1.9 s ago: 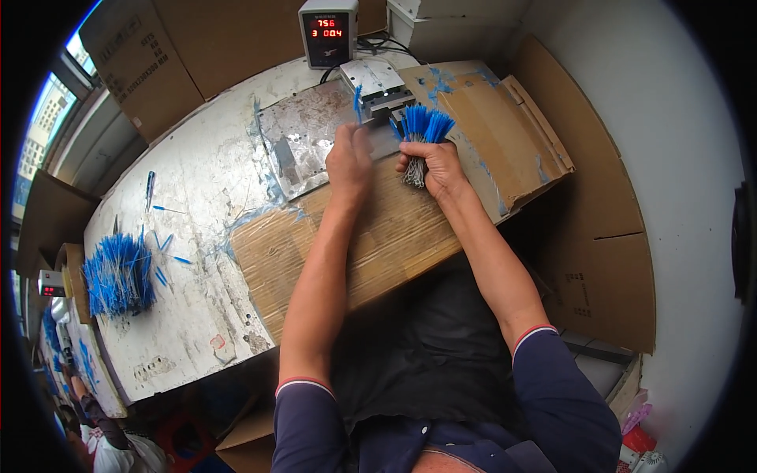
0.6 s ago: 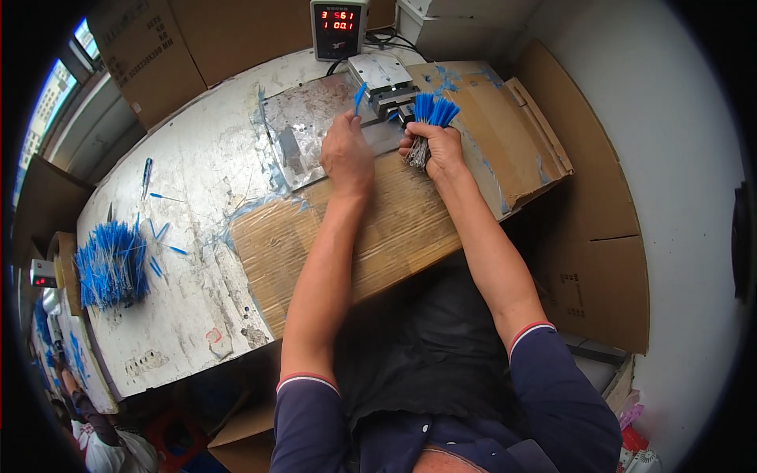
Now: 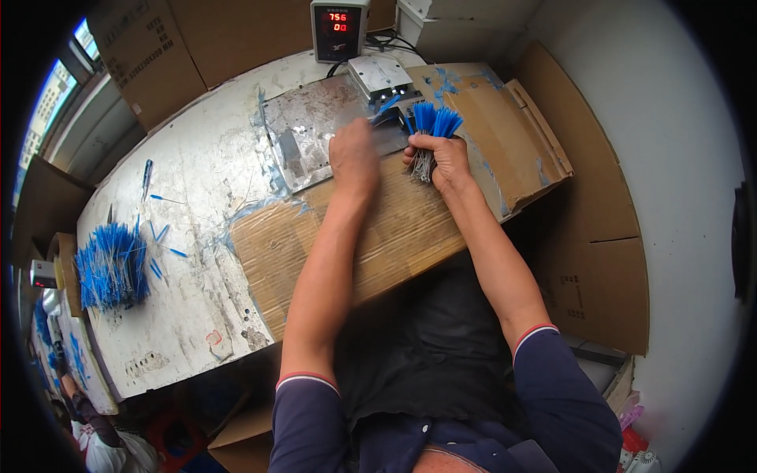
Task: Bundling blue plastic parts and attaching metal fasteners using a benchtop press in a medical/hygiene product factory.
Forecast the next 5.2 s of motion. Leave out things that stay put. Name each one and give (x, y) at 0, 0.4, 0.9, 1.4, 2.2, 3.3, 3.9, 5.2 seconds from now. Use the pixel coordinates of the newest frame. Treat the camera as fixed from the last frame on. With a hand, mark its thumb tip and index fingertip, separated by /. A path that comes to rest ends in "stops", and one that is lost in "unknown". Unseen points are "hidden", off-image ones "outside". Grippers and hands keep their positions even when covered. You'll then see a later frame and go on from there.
large bundle of blue-tipped metal pins: (432, 129) (429, 124) (427, 116) (429, 127) (416, 139) (420, 136) (421, 139) (425, 116)
small bunch of blue-tipped metal pins: (383, 110) (375, 104) (371, 100) (381, 110) (384, 97) (369, 99) (328, 112) (347, 101)
left hand: (370, 129)/(367, 128) (361, 126)/(358, 126) (358, 120)/(354, 118) (366, 124)/(362, 124) (378, 121)/(381, 121) (377, 124)/(381, 124) (349, 131)/(348, 130) (354, 124)/(351, 123)
right hand: (413, 138)/(417, 135) (407, 135)/(410, 138) (404, 123)/(407, 128) (411, 134)/(413, 133) (403, 150)/(401, 145) (406, 150)/(402, 140) (404, 148)/(403, 147) (404, 123)/(408, 127)

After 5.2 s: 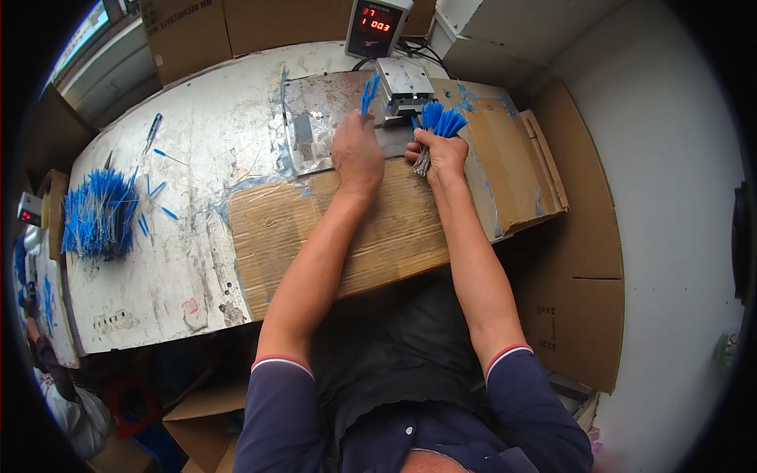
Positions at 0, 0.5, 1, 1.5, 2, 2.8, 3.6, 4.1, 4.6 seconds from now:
large bundle of blue-tipped metal pins: (439, 128) (438, 134) (438, 131) (437, 125) (437, 128) (440, 145) (448, 132) (443, 138) (453, 138)
small bunch of blue-tipped metal pins: (368, 97) (374, 97) (368, 96) (369, 95) (388, 101) (409, 115) (420, 134) (419, 123) (410, 124)
left hand: (370, 121)/(367, 119) (371, 122)/(369, 119) (365, 117)/(365, 115) (367, 119)/(366, 116) (377, 124)/(374, 122) (390, 131)/(390, 129) (399, 147)/(403, 143) (403, 137)/(399, 135) (406, 143)/(396, 148)

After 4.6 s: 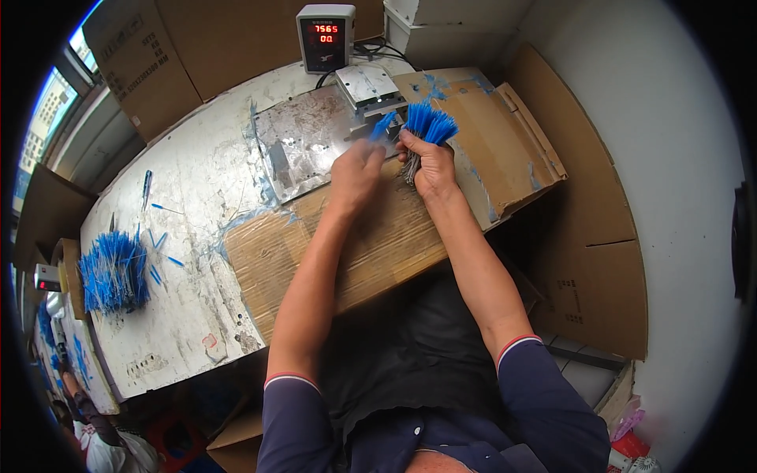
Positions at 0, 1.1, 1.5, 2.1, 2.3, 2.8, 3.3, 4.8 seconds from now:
large bundle of blue-tipped metal pins: (427, 131) (412, 123) (416, 128) (421, 136) (420, 133) (417, 128) (416, 135) (403, 147)
small bunch of blue-tipped metal pins: (381, 128) (322, 119) (359, 121) (371, 125) (363, 121) (351, 114) (365, 118) (365, 110)
left hand: (381, 147)/(373, 155) (328, 130)/(335, 135) (353, 135)/(349, 140) (355, 142)/(355, 142) (346, 141)/(347, 140) (340, 129)/(339, 130) (354, 134)/(349, 138) (362, 128)/(359, 128)
right hand: (405, 131)/(408, 130) (388, 134)/(393, 139) (399, 130)/(401, 130) (400, 147)/(403, 146) (400, 146)/(401, 146) (397, 140)/(400, 138) (397, 142)/(401, 142) (382, 160)/(388, 154)

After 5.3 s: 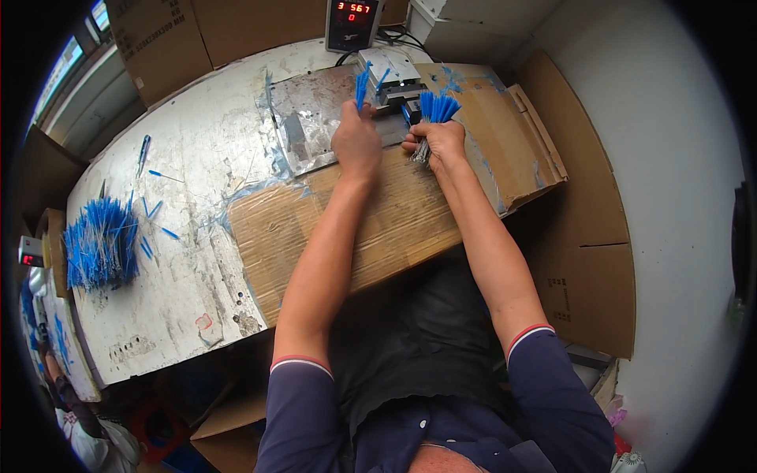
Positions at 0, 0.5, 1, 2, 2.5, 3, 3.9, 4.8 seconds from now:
small bunch of blue-tipped metal pins: (362, 89) (384, 95) (393, 99) (378, 94) (390, 101) (379, 97) (388, 98) (381, 93)
left hand: (365, 106)/(363, 108) (375, 112)/(370, 111) (375, 119)/(374, 115) (363, 111)/(362, 108) (373, 119)/(372, 113) (363, 119)/(363, 116) (370, 118)/(369, 109) (364, 114)/(363, 108)

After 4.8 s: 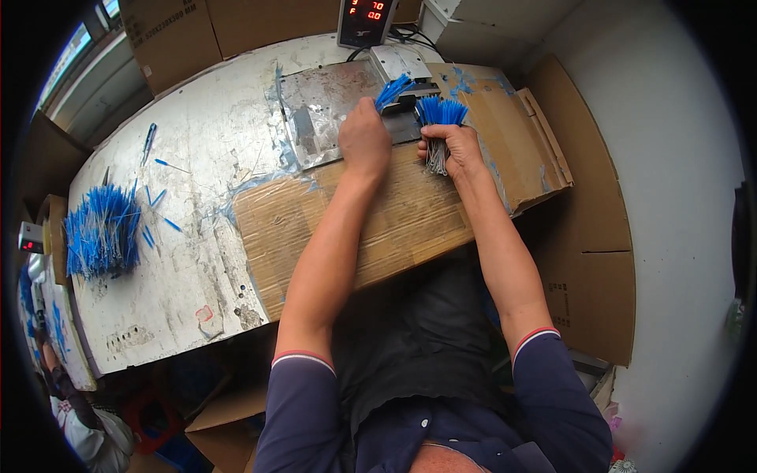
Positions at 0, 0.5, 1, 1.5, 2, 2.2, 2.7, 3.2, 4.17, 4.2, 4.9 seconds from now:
small bunch of blue-tipped metal pins: (392, 91) (389, 90) (399, 96) (402, 101) (401, 89) (408, 93) (414, 95) (408, 92) (369, 82) (371, 82) (399, 95)
left hand: (374, 112)/(373, 105) (372, 111)/(372, 103) (380, 112)/(377, 105) (382, 117)/(383, 109) (386, 111)/(383, 105) (395, 109)/(391, 104) (398, 112)/(397, 105) (393, 108)/(391, 106) (368, 102)/(364, 99) (370, 103)/(364, 100) (381, 115)/(381, 110)
right hand: (424, 129)/(427, 129) (420, 127)/(424, 129) (430, 124)/(431, 125) (430, 129)/(431, 128) (422, 132)/(422, 133) (413, 139)/(414, 138) (418, 137)/(417, 134) (418, 136)/(423, 128) (422, 126)/(425, 128) (421, 126)/(425, 128) (427, 131)/(429, 133)

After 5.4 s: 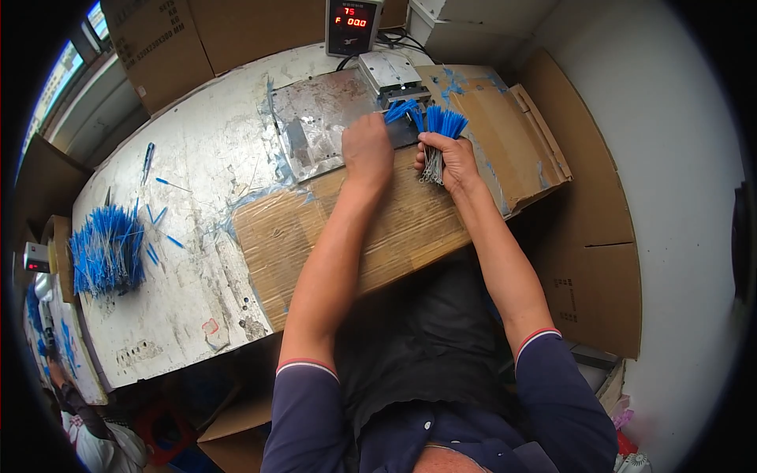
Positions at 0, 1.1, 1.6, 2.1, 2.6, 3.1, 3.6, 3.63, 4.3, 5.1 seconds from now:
large bundle of blue-tipped metal pins: (440, 130) (434, 126) (427, 120) (424, 119) (436, 126) (440, 131) (431, 122) (429, 121) (434, 122) (437, 124)
small bunch of blue-tipped metal pins: (399, 111) (364, 92) (370, 90) (368, 93) (385, 97) (395, 107) (375, 96) (374, 96) (380, 97) (389, 104)
left hand: (377, 127)/(378, 121) (366, 112)/(366, 111) (371, 110)/(370, 109) (363, 111)/(363, 110) (371, 120)/(370, 117) (376, 126)/(377, 121) (364, 116)/(362, 114) (364, 117)/(361, 114) (365, 119)/(365, 116) (370, 128)/(371, 122)

